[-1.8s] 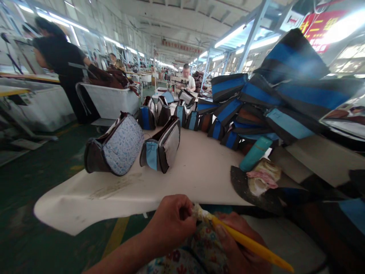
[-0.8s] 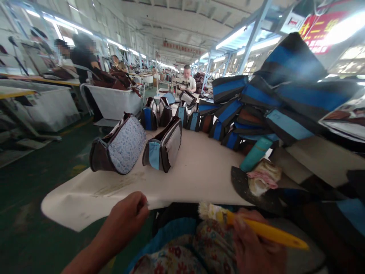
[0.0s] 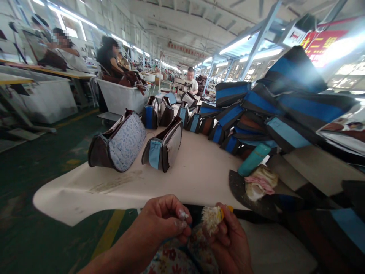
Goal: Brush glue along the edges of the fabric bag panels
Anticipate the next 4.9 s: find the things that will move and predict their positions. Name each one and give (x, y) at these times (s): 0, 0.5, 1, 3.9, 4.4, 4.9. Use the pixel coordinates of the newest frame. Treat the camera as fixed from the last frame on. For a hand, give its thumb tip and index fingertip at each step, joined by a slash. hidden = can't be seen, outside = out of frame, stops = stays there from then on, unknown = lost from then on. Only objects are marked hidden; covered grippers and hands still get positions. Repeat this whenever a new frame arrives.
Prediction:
yellow-handled glue brush: (219, 214) (220, 216) (224, 218) (239, 229) (229, 225) (231, 226)
left hand: (189, 226)/(183, 220) (187, 217)/(191, 222) (154, 211)/(148, 214) (160, 188)/(159, 193) (190, 216)/(187, 210) (199, 225)/(205, 232)
right hand: (224, 207)/(224, 222) (227, 209)/(225, 218) (229, 214)/(226, 217) (236, 232)/(235, 227) (241, 227)/(236, 222) (243, 231)/(237, 222)

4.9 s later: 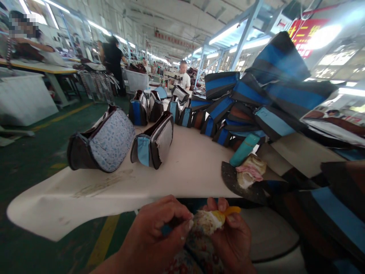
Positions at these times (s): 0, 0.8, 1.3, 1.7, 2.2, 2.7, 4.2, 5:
yellow-handled glue brush: (220, 217) (216, 213) (217, 207) (214, 208) (210, 210) hidden (219, 216) (212, 220)
right hand: (230, 220)/(225, 212) (223, 222)/(222, 214) (221, 209)/(219, 206) (212, 207)/(210, 204) (205, 210)/(204, 204) unknown

